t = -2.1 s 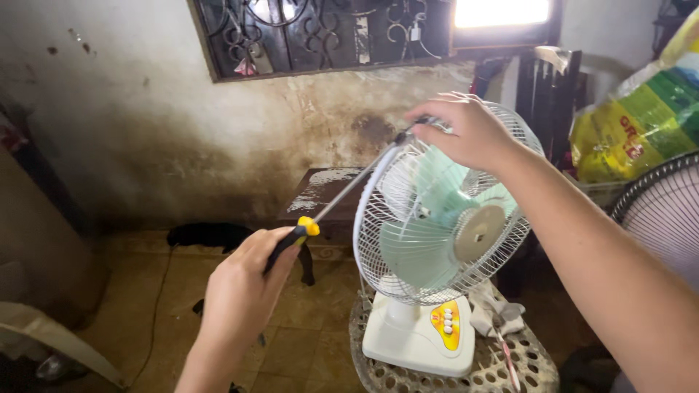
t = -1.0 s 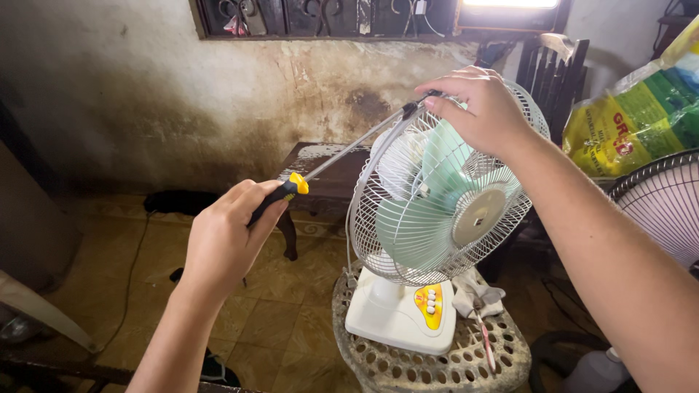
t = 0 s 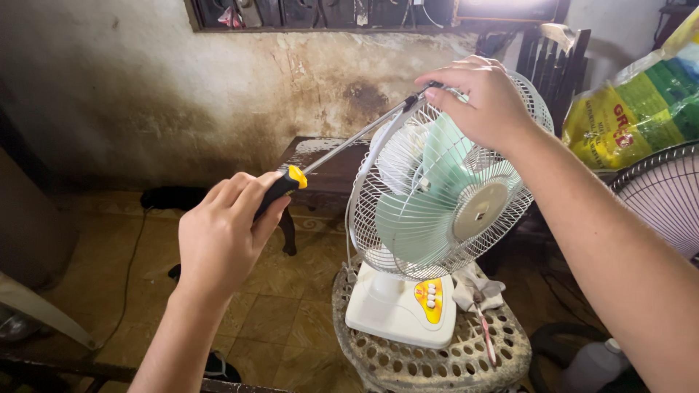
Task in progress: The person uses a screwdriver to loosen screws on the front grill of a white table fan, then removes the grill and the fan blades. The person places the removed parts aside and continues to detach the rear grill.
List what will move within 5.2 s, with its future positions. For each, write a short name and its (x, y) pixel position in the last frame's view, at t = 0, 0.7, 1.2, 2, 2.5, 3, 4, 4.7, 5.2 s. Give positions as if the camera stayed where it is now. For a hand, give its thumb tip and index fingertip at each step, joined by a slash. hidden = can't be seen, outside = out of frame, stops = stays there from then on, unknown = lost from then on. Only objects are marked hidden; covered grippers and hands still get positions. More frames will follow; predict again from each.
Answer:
yellow and black screwdriver: (296, 177) (296, 176) (291, 173) (295, 181) (306, 192) (307, 188) (312, 197) (291, 175) (295, 180)
left hand: (284, 197)/(272, 177) (293, 195)/(276, 177) (277, 199)/(263, 180) (296, 195)/(297, 191) (294, 213)/(291, 165) (305, 205)/(311, 195) (307, 211)/(315, 224) (294, 197)/(272, 188) (300, 193)/(304, 196)

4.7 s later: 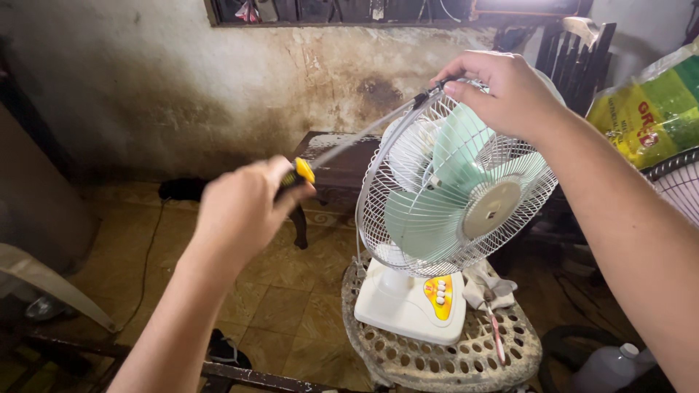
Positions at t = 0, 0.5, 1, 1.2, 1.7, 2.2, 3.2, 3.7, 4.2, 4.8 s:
yellow and black screwdriver: (304, 170) (307, 175) (301, 164) (322, 204) (315, 187) (303, 158) (363, 214) (526, 178) (632, 194) (630, 190)
white wire front fan grill: (474, 192) (474, 192) (474, 192) (474, 192) (474, 192) (474, 192) (474, 192) (488, 192) (535, 168) (539, 182)
white table fan with green blades: (428, 207) (432, 207) (431, 207) (429, 209) (433, 209) (433, 210) (433, 209) (438, 207) (449, 187) (456, 187)
left hand: (306, 192)/(285, 183) (312, 188)/(316, 191) (297, 177)/(289, 148) (330, 218)/(323, 207) (333, 196)/(316, 210) (296, 163)/(303, 125) (367, 193)/(381, 210) (425, 188)/(376, 139) (526, 231)/(527, 169) (558, 156)/(515, 90)
right hand: (447, 91)/(440, 82) (448, 94)/(440, 84) (449, 91)/(442, 82) (445, 95)/(438, 84) (447, 95)/(441, 83) (449, 96)/(441, 86) (462, 164)/(469, 176) (535, 218)/(505, 213) (643, 220)/(618, 220) (667, 210)/(626, 207)

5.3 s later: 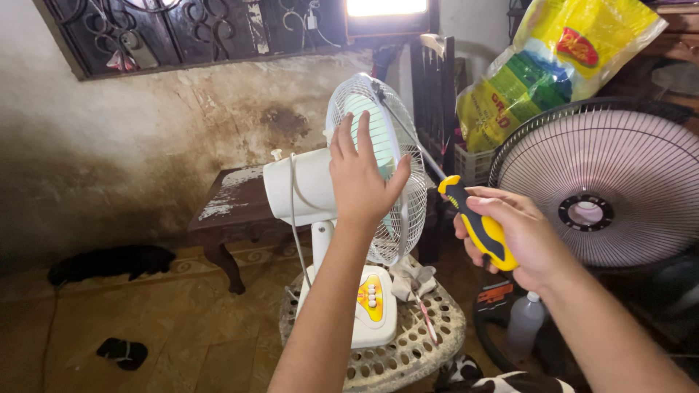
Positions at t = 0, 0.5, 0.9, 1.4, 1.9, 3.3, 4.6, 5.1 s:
yellow and black screwdriver: (450, 186) (442, 188) (440, 189) (438, 182) (469, 168) (449, 182) (449, 190) (423, 187)
right hand: (475, 199)/(454, 201) (463, 201)/(434, 200) (461, 203)/(423, 204) (458, 194)/(429, 196) (484, 188)/(484, 172) (427, 192)/(449, 212) (430, 199)/(445, 182) (428, 190)/(428, 140)

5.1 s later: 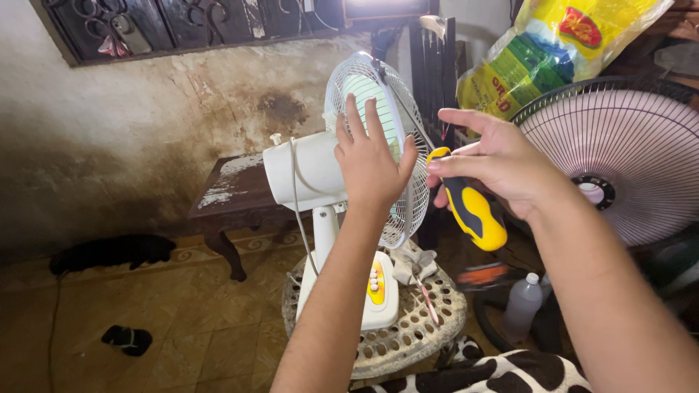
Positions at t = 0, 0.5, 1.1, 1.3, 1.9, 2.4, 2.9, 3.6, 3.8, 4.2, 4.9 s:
yellow and black screwdriver: (439, 156) (466, 157) (466, 143) (471, 142) (422, 287) (407, 298) stops
white wire front fan grill: (416, 164) (416, 164) (416, 164) (416, 164) (372, 178) (371, 171) (375, 182) (366, 185) (370, 182) (369, 178) (374, 171)
white table fan with green blades: (341, 189) (343, 191) (342, 189) (342, 190) (343, 197) (341, 190) (343, 198) (327, 204) (328, 202) (326, 200) (332, 197)
left hand: (411, 139)/(367, 99) (412, 140)/(368, 101) (412, 142)/(368, 102) (413, 143)/(368, 102) (286, 179)/(287, 129) (284, 169)/(277, 138) (296, 160)/(291, 148) (284, 165)/(289, 159) (289, 166)/(292, 159) (286, 182)/(279, 158) (282, 202)/(278, 189)
right hand: (439, 166)/(437, 116) (471, 155)/(464, 116) (466, 146)/(452, 130) (470, 147)/(455, 120) (417, 292)/(419, 290) (403, 298)/(409, 289) (352, 88)/(344, 69) (327, 230)/(359, 180) (298, 266)/(337, 196) (300, 268)/(314, 206) (312, 206)/(307, 188)

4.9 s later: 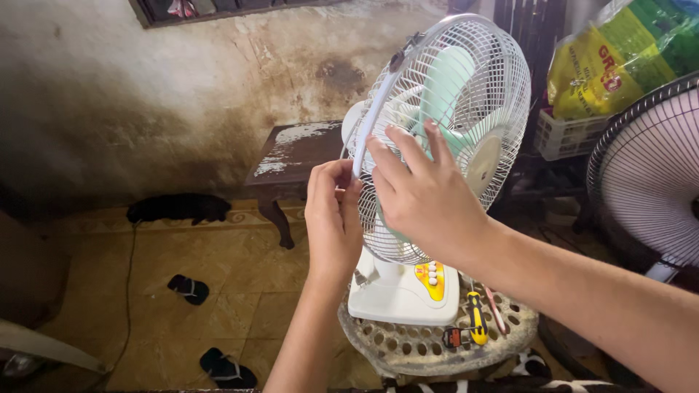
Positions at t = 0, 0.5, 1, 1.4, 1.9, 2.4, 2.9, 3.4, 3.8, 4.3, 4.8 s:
white wire front fan grill: (464, 151) (460, 159) (464, 159) (462, 159) (464, 151) (468, 151) (456, 169) (445, 175) (439, 189) (433, 181) (432, 184)
white table fan with green blades: (415, 180) (412, 185) (411, 189) (410, 190) (411, 183) (411, 181) (410, 192) (411, 196) stops
left hand: (355, 181)/(352, 166) (352, 163)/(340, 150) (362, 153)/(352, 153) (364, 161)/(355, 152) (384, 226)/(368, 218) (372, 217)/(365, 221) (360, 160)/(349, 137) (436, 49)/(425, 58) (413, 61)/(409, 60) (462, 171)/(424, 65) (453, 174)/(438, 76)
right hand: (391, 190)/(387, 168) (388, 211)/(385, 180) (391, 219)/(389, 182) (397, 218)/(395, 185) (414, 205)/(416, 179) (410, 206)/(412, 179) (375, 227)/(374, 186) (419, 169)/(412, 152) (481, 51)/(475, 59) (475, 44)/(483, 59) (472, 32)/(468, 60)

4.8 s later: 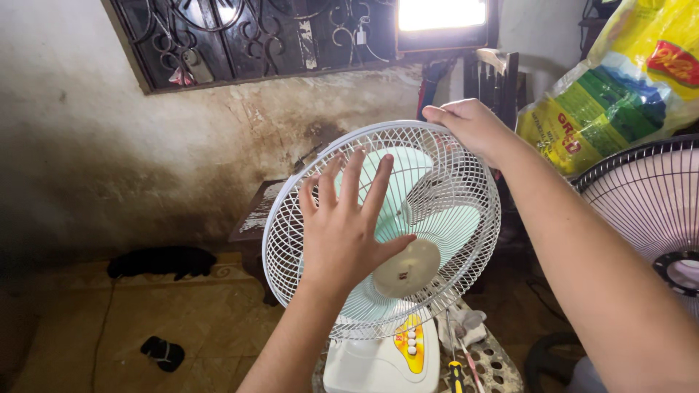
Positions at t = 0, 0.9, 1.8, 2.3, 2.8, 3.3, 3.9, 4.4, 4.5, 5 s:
white wire front fan grill: (393, 247) (394, 248) (394, 245) (404, 252) (425, 281) (511, 345) outside outside outside outside
left hand: (408, 241)/(385, 156) (409, 237)/(383, 166) (320, 205)/(320, 204) (310, 198)/(306, 200) (303, 194)/(298, 192) (345, 350)/(326, 329) outside/(409, 364) outside/(431, 359) outside/(441, 358) outside
right hand: (426, 110)/(427, 131) (440, 122)/(436, 127) (360, 201)/(376, 180) (378, 208)/(394, 177) (488, 199)/(503, 189) (617, 267)/(622, 255) outside outside outside outside

